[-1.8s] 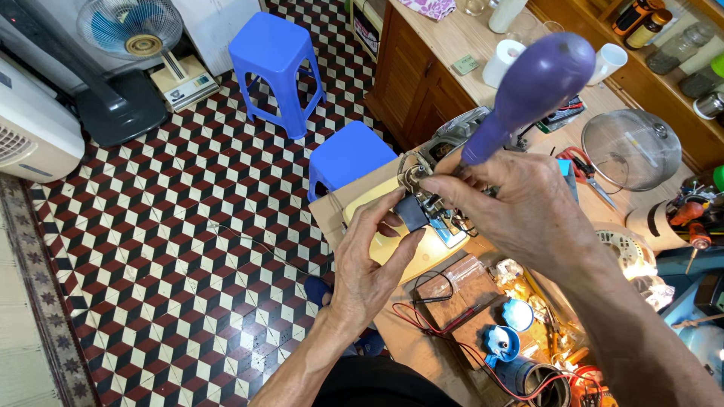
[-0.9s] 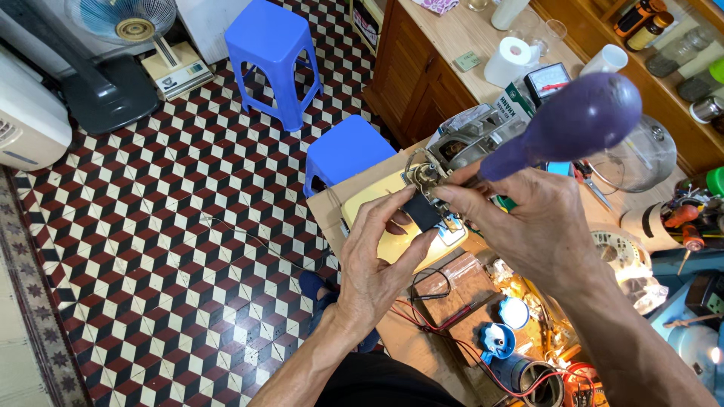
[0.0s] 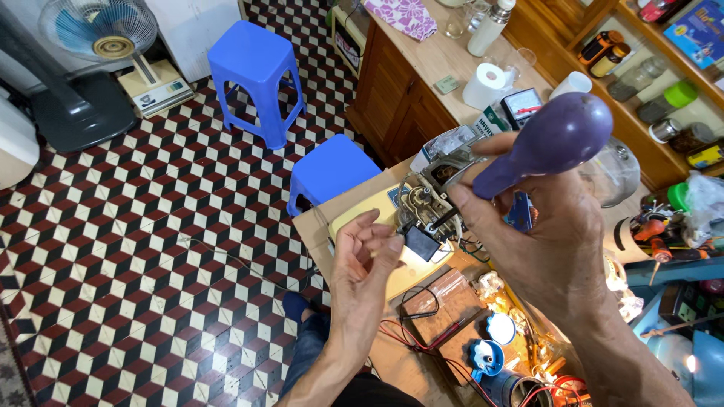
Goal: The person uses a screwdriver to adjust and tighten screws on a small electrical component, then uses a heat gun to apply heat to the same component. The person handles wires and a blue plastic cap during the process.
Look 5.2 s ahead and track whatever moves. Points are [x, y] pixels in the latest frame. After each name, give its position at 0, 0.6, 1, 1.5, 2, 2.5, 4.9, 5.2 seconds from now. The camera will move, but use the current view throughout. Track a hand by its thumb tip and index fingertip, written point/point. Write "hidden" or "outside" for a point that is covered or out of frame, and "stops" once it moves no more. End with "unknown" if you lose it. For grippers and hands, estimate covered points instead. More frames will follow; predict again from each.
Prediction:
purple-handled screwdriver: [511, 167] [410, 61] [348, 35] outside [289, 13] outside hidden hidden
black box capacitor: [421, 242] [349, 173] [312, 154] [300, 162] [305, 167] [317, 169] [283, 160] [287, 165]
left hand: [395, 243]/[380, 218] [330, 154]/[342, 156] [285, 128]/[311, 136] [267, 136]/[308, 137] [277, 142]/[307, 140] [295, 141]/[315, 142] [297, 183]/[298, 142] [308, 193]/[300, 146]
right hand: [462, 197]/[482, 157] [365, 90]/outside outside outside [312, 33]/[266, 35] outside outside outside

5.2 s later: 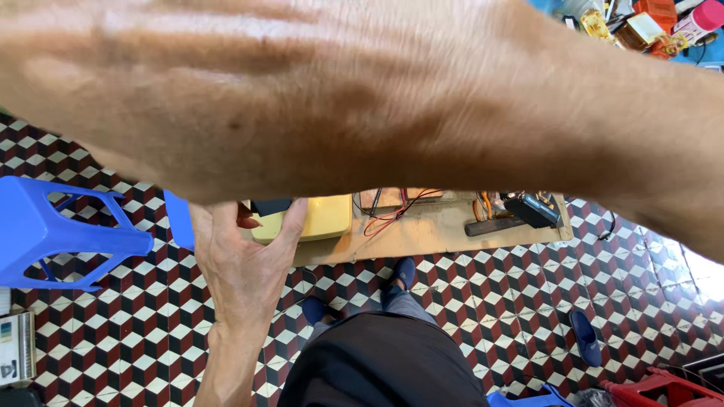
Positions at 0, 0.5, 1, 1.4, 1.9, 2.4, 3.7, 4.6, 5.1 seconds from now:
purple-handled screwdriver: hidden [159, 108] [164, 103] [159, 107] [203, 165] hidden [275, 280] [296, 264] [300, 242]
black box capacitor: [271, 206] [268, 198] [247, 206] [249, 210] [254, 208] [254, 208] [177, 223] [204, 220] [233, 215]
left hand: [304, 200]/[259, 186] [292, 209]/[241, 181] [266, 220]/[227, 188] [264, 221]/[236, 185] [274, 213]/[249, 188] [274, 214]/[255, 189] [185, 227]/[193, 209] [230, 233]/[201, 199] [255, 227]/[225, 195]
right hand: [149, 114]/[127, 57] [63, 128]/[70, 76] [161, 129]/[144, 85] [157, 139]/[123, 88] [224, 152]/[161, 148] unknown

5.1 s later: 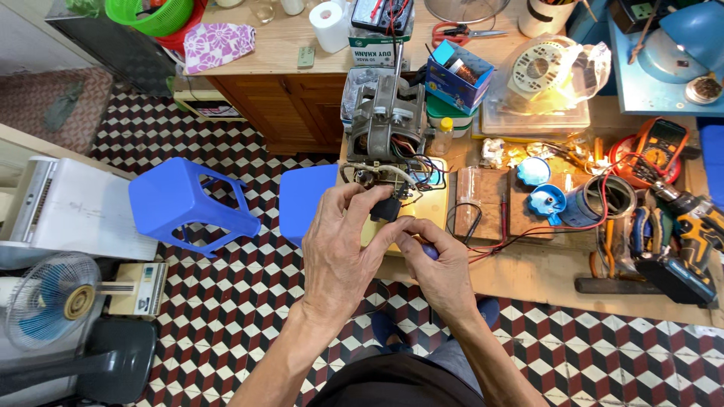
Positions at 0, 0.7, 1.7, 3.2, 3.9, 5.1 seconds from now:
purple-handled screwdriver: [429, 251] [476, 239] [500, 244] [526, 213] [506, 175] [517, 209]
black box capacitor: [385, 209] [411, 187] [446, 193] [453, 180] [451, 185] [405, 196]
left hand: [402, 225]/[383, 188] [424, 197]/[404, 168] [467, 203]/[433, 175] [452, 192]/[440, 173] [470, 191]/[445, 174] [391, 207]/[387, 185]
right hand: [399, 238]/[394, 232] [446, 188]/[434, 193] [463, 184]/[445, 183] [481, 170]/[474, 160] [461, 180]/[454, 161] [462, 204]/[467, 190]

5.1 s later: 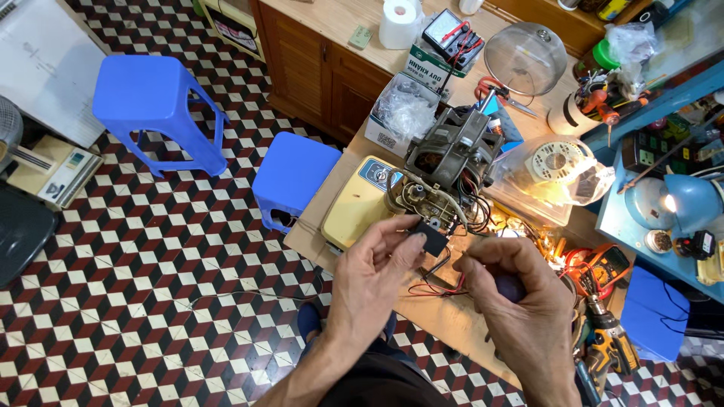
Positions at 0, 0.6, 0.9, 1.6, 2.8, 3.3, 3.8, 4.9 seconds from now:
purple-handled screwdriver: [507, 288] [462, 290] [463, 291] [492, 289] [478, 294] [478, 294] [515, 314] [519, 367]
black box capacitor: [430, 239] [426, 224] [423, 232] [436, 239] [424, 226] [423, 225] [421, 235] [428, 253]
small metal screw: hidden hidden hidden hidden [438, 262] [438, 262] [491, 266] [494, 322]
left hand: [418, 244]/[416, 221] [418, 226]/[419, 209] [419, 268]/[411, 209] [440, 263]/[439, 217] [423, 253]/[427, 221] [421, 255]/[428, 224] [420, 264]/[422, 233] [430, 297]/[421, 271]
right hand: [467, 265]/[475, 256] [430, 265]/[441, 237] [435, 265]/[435, 243] [461, 263]/[467, 245] [448, 276]/[451, 265] [445, 277]/[446, 267] [497, 281]/[498, 270] [504, 329]/[499, 321]

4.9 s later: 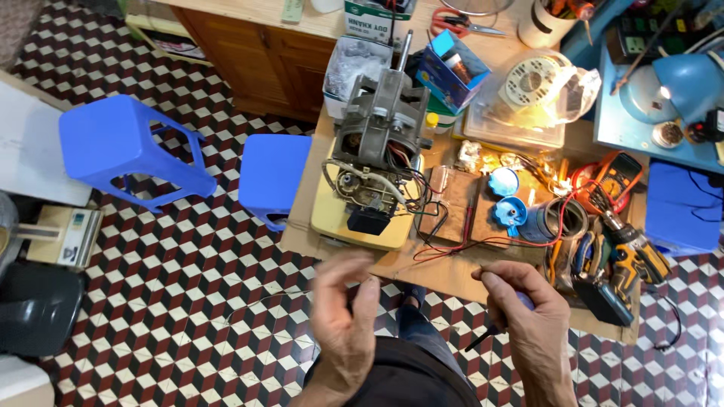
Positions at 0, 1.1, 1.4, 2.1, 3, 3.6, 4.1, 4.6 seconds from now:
purple-handled screwdriver: [511, 313] [452, 285] [491, 295] [552, 336] [714, 302] [686, 278] [647, 259] [631, 249]
small metal screw: [477, 274] [391, 259] [376, 249] [467, 287] hidden hidden hidden hidden
left hand: [388, 274]/[374, 249] [375, 262]/[394, 255] [364, 250]/[382, 253] [463, 270]/[469, 275] [544, 206]/[534, 199] [540, 206]/[531, 207] [525, 203]/[522, 207] [525, 204]/[520, 207]
right hand: [489, 278]/[483, 271] [424, 259]/[425, 248] [630, 283]/[578, 269] [524, 325]/[530, 306] [686, 285]/[681, 278] [657, 264]/[656, 257] [625, 248]/[623, 240] [612, 242]/[620, 233]

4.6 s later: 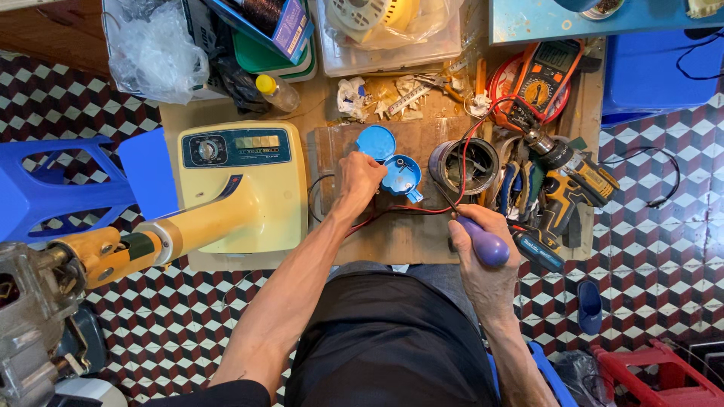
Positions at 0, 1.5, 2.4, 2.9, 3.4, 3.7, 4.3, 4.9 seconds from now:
purple-handled screwdriver: [475, 232] [425, 216] [443, 195] [450, 206] [468, 234] [470, 263] [449, 326] [357, 370]
small metal screw: hidden hidden hidden hidden hidden [366, 204] [358, 257] [248, 350]
left hand: [386, 164]/[383, 168] [388, 173]/[386, 180] [394, 161]/[387, 152] [402, 163]/[401, 151] [375, 179]/[384, 167] [357, 221]/[358, 193] [350, 271]/[347, 243] [235, 362]/[235, 340]
right hand: [452, 227]/[464, 210] [412, 219]/[419, 197] [430, 201]/[438, 182] [434, 212]/[439, 193] [470, 233]/[466, 212] [481, 267]/[471, 244] [458, 332]/[448, 304] [353, 378]/[346, 353]

